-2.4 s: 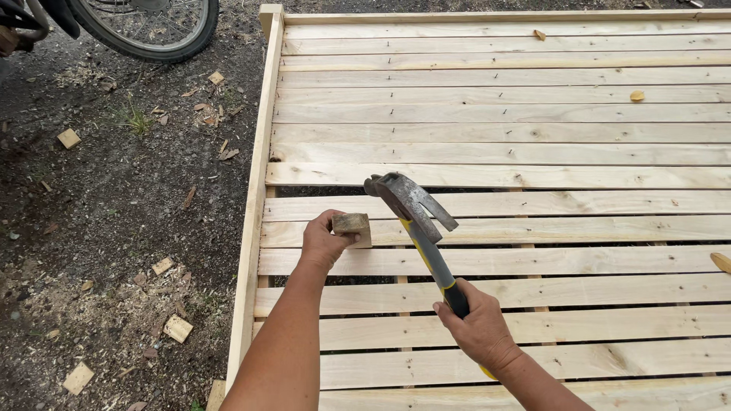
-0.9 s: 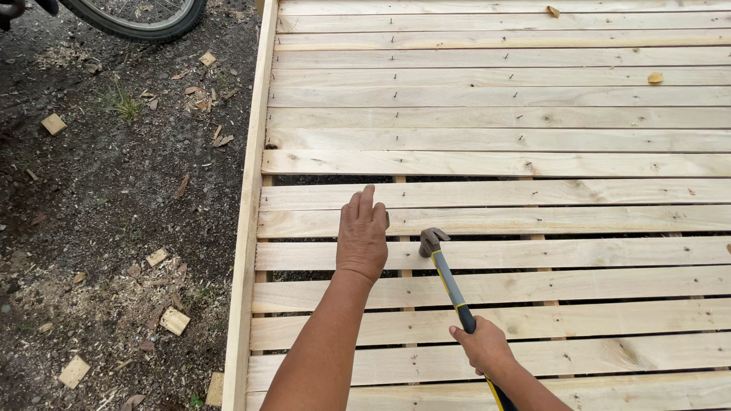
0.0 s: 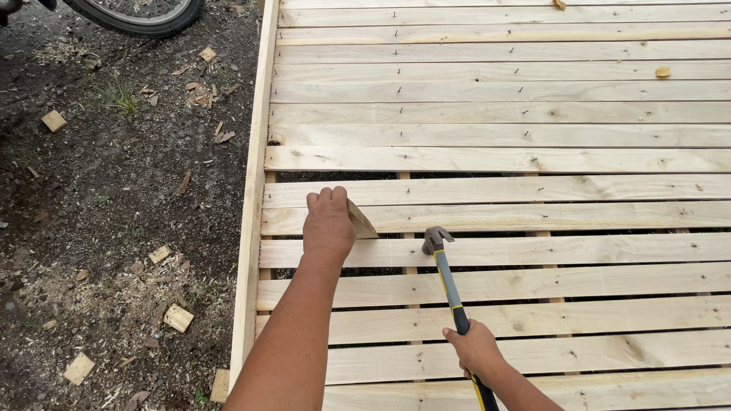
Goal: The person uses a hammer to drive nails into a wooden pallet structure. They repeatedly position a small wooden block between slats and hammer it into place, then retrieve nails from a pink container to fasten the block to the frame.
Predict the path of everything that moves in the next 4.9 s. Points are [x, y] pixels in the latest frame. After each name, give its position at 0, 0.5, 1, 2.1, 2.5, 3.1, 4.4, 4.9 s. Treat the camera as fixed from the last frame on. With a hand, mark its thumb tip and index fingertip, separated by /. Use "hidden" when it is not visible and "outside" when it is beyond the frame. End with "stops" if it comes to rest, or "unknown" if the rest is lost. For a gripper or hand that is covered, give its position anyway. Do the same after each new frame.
claw hammer with yellow, grey and black handle: [453, 297] [462, 306] [457, 309] [469, 303] stops
short wooden block: [358, 221] [368, 241] [361, 253] [370, 293] stops
pink plastic container of nails: hidden hidden hidden outside outside outside outside [606, 208]
left hand: [346, 220]/[345, 205] [374, 246]/[379, 238] [361, 281]/[361, 261] [552, 279]/[568, 238] [685, 259]/[710, 222] outside outside [592, 247]/[581, 206]
right hand: [442, 330]/[456, 339] [444, 313]/[451, 323] [453, 339]/[461, 327] [665, 312]/[681, 294] outside outside outside [597, 256]/[611, 251]

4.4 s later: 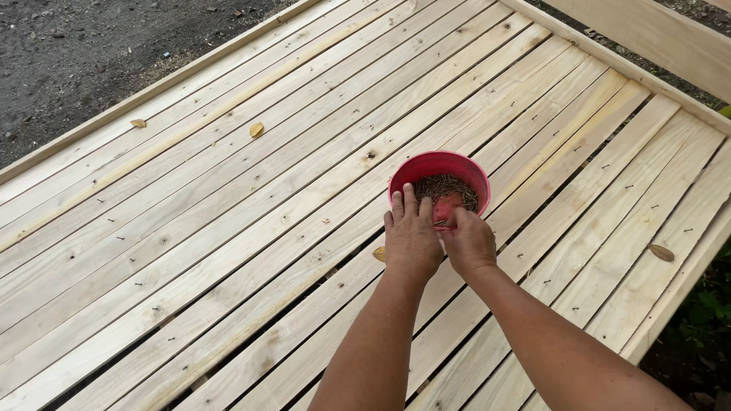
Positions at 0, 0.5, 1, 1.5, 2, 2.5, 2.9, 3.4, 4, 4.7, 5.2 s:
pink plastic container of nails: [439, 194] [224, 335] outside outside outside outside outside outside stops
left hand: [435, 235]/[424, 198] [279, 345]/[250, 309] outside outside outside outside outside outside outside outside outside
right hand: [442, 228]/[450, 223] [281, 357]/[283, 348] outside outside outside outside outside outside outside outside outside

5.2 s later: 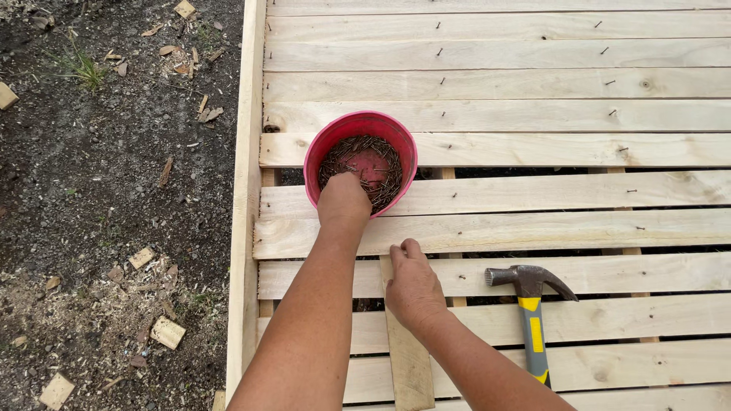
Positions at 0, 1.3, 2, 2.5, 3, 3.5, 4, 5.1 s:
claw hammer with yellow, grey and black handle: [536, 346] [536, 346] [536, 346] [532, 352] [471, 368] [380, 332] [357, 323] [355, 323]
small metal nail: hidden [345, 174] [283, 272] [311, 268] [301, 280] [286, 275] [283, 261] [285, 255]
left hand: [356, 194]/[357, 190] [342, 171]/[342, 161] [284, 269]/[285, 267] [313, 267]/[314, 267] [302, 279]/[301, 280] [287, 274]/[285, 273] [291, 261]/[289, 260] [290, 258]/[286, 257]
right hand: [394, 284]/[396, 248] [385, 293]/[396, 241] [402, 288]/[411, 237] [508, 304]/[539, 264] [445, 296]/[459, 294] [374, 302]/[384, 287] [351, 299]/[366, 283] [356, 320]/[367, 315]

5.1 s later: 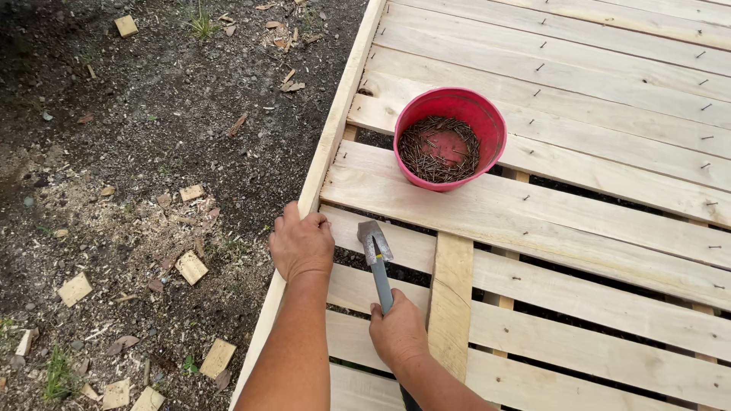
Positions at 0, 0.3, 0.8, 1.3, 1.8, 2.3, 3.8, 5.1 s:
claw hammer with yellow, grey and black handle: [385, 295] [386, 297] [426, 292] [429, 286] [432, 284] [416, 281] [379, 268] [383, 273]
left hand: [329, 225]/[326, 224] [329, 219]/[325, 217] [326, 221]/[321, 218] [329, 219]/[328, 219] [322, 209]/[322, 211] [329, 209]/[329, 211] [342, 234]/[343, 230] [342, 232]/[343, 229]
right hand: [375, 304]/[387, 305] [375, 303]/[385, 306] [413, 299]/[426, 294] [416, 296]/[429, 292] [418, 299]/[434, 287] [400, 290]/[416, 275] [372, 264]/[388, 259] [373, 262]/[389, 260]

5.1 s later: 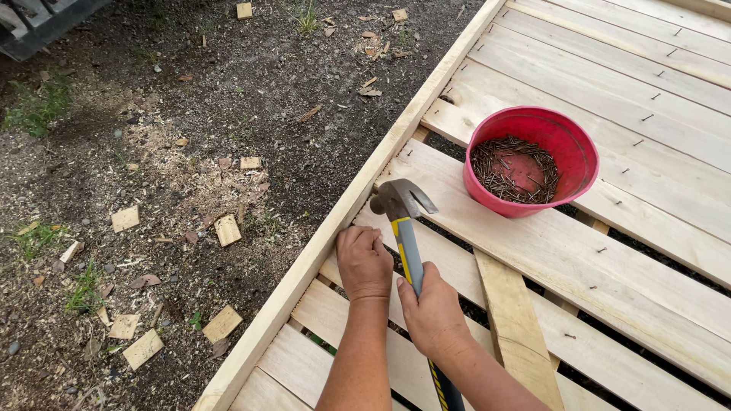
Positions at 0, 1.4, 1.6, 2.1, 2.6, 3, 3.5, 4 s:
claw hammer with yellow, grey and black handle: [416, 277] [436, 316] [436, 321] [458, 346] [564, 379] outside [505, 390] [467, 340]
short wooden block: [519, 331] [519, 331] [519, 331] [519, 331] [497, 329] [491, 330] [455, 322] [395, 278]
left hand: [377, 236]/[379, 233] [395, 283]/[393, 255] [391, 288]/[388, 256] [379, 318]/[375, 278] [523, 388]/[497, 309] [506, 410]/[489, 325] [445, 356]/[446, 296] [371, 315]/[395, 275]
right hand: [401, 273]/[418, 277] [423, 319]/[440, 323] [421, 326]/[438, 330] [439, 339]/[449, 355] [545, 376]/[550, 395] outside [489, 383]/[499, 405] [453, 325]/[459, 342]

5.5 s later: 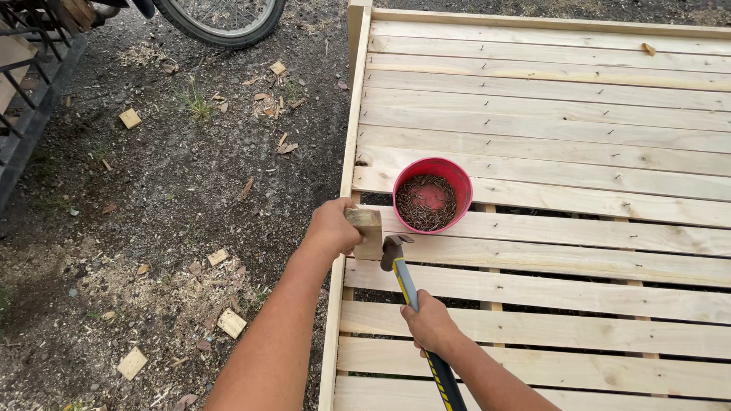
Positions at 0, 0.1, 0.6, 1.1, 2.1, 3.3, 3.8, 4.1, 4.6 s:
claw hammer with yellow, grey and black handle: [412, 304] [413, 302] [431, 252] [420, 258] [412, 290] [407, 304] [403, 310] [403, 306] [417, 333]
left hand: [368, 241]/[360, 221] [370, 242]/[362, 218] [374, 223]/[368, 199] [372, 236]/[364, 215] [366, 254]/[361, 235] [371, 254]/[368, 235] stops
right hand: [402, 306]/[411, 312] [403, 306]/[412, 312] [416, 252]/[422, 259] [408, 270]/[419, 267] [400, 294]/[413, 295] [395, 308]/[411, 315] [388, 310]/[404, 318] [393, 307]/[408, 312] [403, 332]/[414, 340]

